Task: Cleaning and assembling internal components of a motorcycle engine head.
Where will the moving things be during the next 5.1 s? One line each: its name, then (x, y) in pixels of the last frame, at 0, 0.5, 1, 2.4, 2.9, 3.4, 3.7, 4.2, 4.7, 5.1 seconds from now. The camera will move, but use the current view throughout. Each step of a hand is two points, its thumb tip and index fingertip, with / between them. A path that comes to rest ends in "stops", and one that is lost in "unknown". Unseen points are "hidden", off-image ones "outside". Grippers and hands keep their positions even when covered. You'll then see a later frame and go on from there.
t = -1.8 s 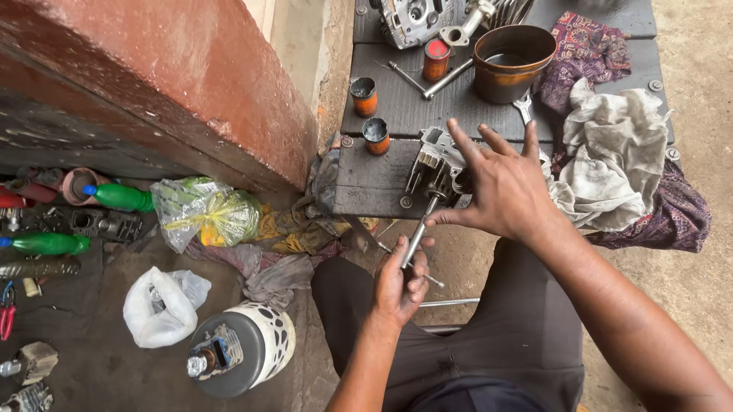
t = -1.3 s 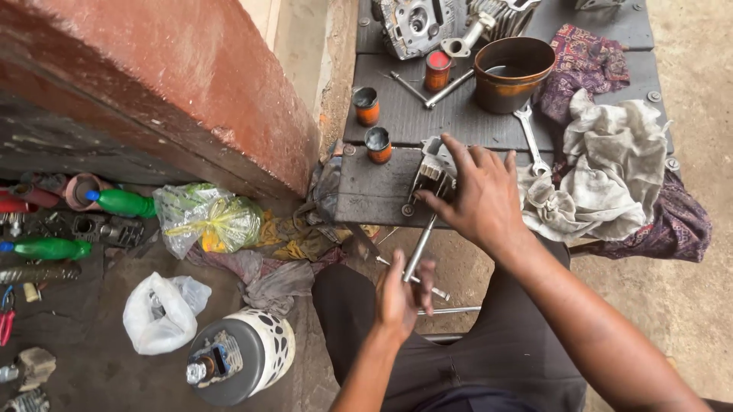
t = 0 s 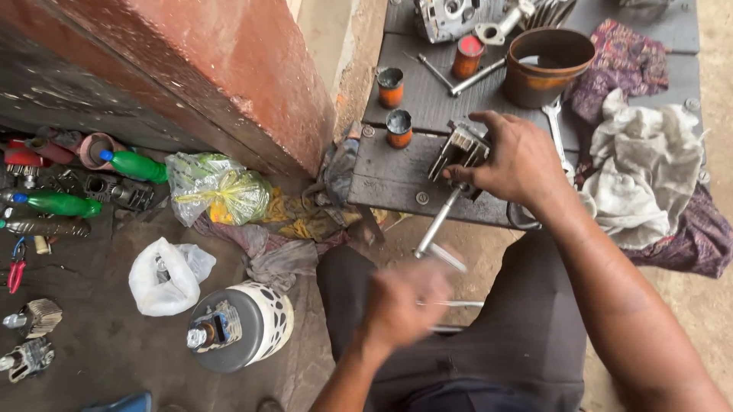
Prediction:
steel T-handle socket wrench: (433, 230) (432, 228) (431, 224) (425, 230) (426, 235) (429, 216) (423, 223) stops
small finned engine cylinder head: (466, 154) (466, 151) (462, 157) (453, 154) (457, 151) (461, 144) (459, 143) (455, 144) stops
left hand: (436, 276)/(448, 252) (422, 273)/(426, 243) (432, 251)/(418, 251) (431, 279)/(434, 239) (420, 280)/(423, 252) (422, 264)/(432, 260) (422, 283)/(425, 254) (400, 274)/(403, 269) (448, 319)/(459, 275) (387, 254)/(391, 258)
right hand: (447, 177)/(478, 116) (449, 174)/(479, 112) (445, 175)/(476, 121) (438, 168)/(471, 124) (440, 164)/(476, 125) (443, 156)/(483, 120) (442, 153)/(480, 121) (437, 156)/(476, 121) (434, 161)/(473, 123) (432, 158)/(472, 120)

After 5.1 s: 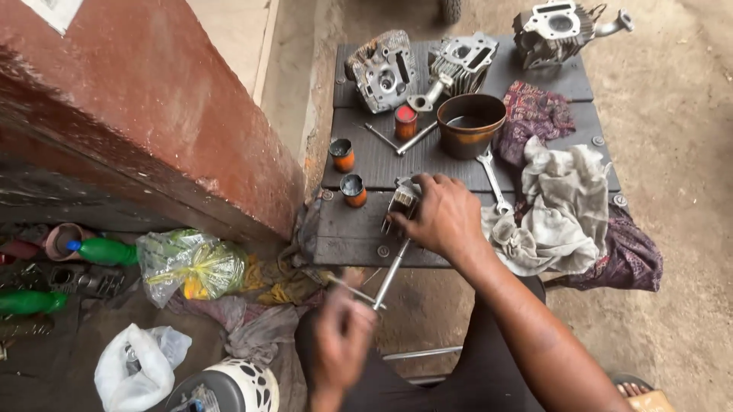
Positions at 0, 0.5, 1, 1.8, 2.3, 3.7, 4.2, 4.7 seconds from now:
left hand: (362, 310)/(366, 313) (398, 329)/(402, 330) (375, 322)/(375, 302) (391, 344)/(404, 312) (381, 312)/(383, 285) (360, 305)/(363, 294) (418, 340)/(416, 326) (352, 300)/(350, 281)

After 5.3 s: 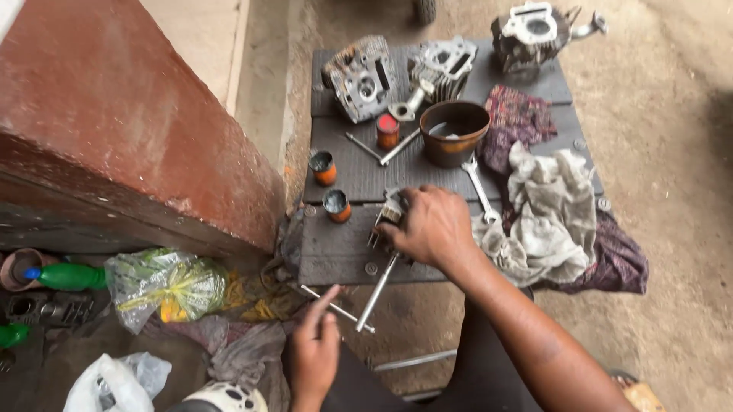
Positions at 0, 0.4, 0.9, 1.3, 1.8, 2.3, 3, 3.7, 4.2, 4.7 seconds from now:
left hand: (334, 320)/(339, 294) (364, 338)/(371, 313) (364, 345)/(370, 308) (345, 326)/(344, 306) (394, 369)/(396, 348) (355, 317)/(350, 287) (366, 331)/(365, 305) (394, 342)/(389, 322) (343, 317)/(342, 287) (394, 366)/(398, 339)
right hand: (375, 231)/(410, 201) (378, 228)/(407, 196) (377, 230)/(404, 196) (375, 232)/(407, 197) (381, 226)/(405, 193) (378, 225)/(408, 193) (376, 222)/(404, 191) (380, 222)/(408, 183) (377, 227)/(407, 192) (381, 226)/(410, 191)

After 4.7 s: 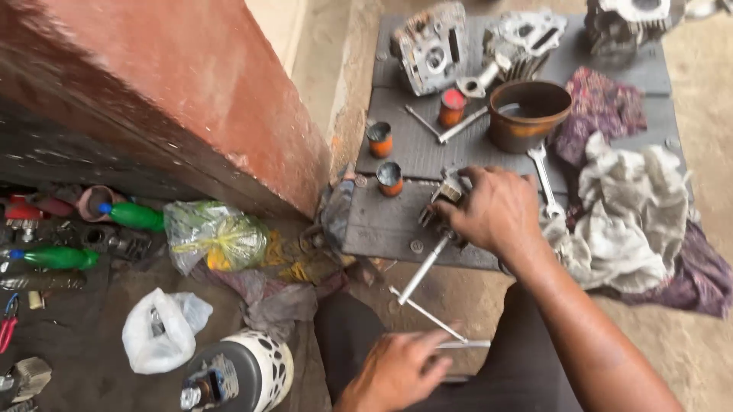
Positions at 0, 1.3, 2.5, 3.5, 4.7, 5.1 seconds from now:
left hand: (431, 351)/(436, 325) (413, 345)/(429, 320) (386, 309)/(387, 277) (376, 302)/(382, 280) (435, 363)/(445, 323) (382, 314)/(388, 305)
right hand: (435, 207)/(469, 174) (431, 203)/(466, 174) (429, 209)/(464, 180) (426, 210)/(460, 186) (427, 206)/(456, 167) (429, 210)/(460, 179)

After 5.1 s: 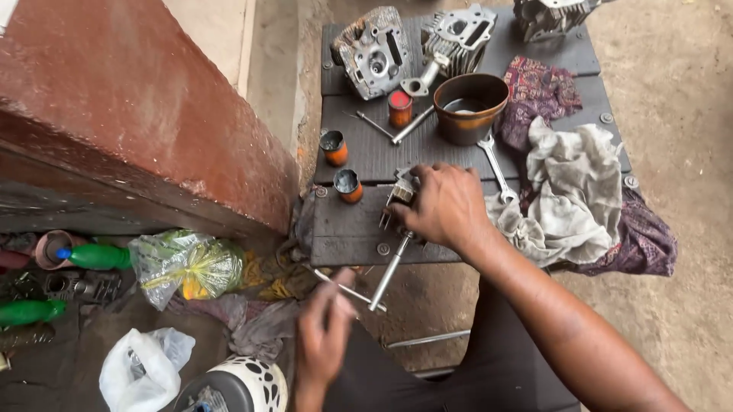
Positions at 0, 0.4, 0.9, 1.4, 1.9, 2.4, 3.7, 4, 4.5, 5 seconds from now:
left hand: (362, 316)/(367, 307) (346, 296)/(352, 271) (419, 351)/(420, 329) (361, 302)/(364, 296) (396, 338)/(404, 312) (368, 307)/(370, 281) (345, 303)/(356, 292) (375, 324)/(380, 302) (393, 329)/(397, 308) (395, 291)/(383, 275)

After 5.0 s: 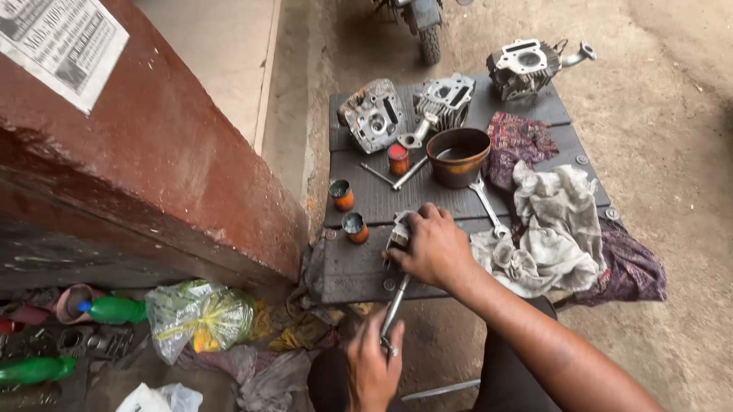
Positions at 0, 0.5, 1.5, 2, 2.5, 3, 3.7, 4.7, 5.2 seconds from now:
steel T-handle socket wrench: (392, 312) (398, 332) (400, 330) (402, 317) (402, 310) (386, 309) (391, 313) hidden hidden
left hand: (399, 324)/(387, 310) (385, 333)/(407, 348) (388, 336)/(411, 353) (408, 344)/(394, 329) (404, 367)/(401, 348) (390, 360)/(364, 323) (371, 351)/(352, 314) unknown
right hand: (391, 255)/(413, 220) (389, 274)/(404, 229) (388, 274)/(405, 233) (389, 257)/(413, 215) (388, 255)/(409, 210) (390, 249)/(414, 214) (392, 249)/(418, 219) (400, 247)/(427, 226) (388, 255)/(414, 233)

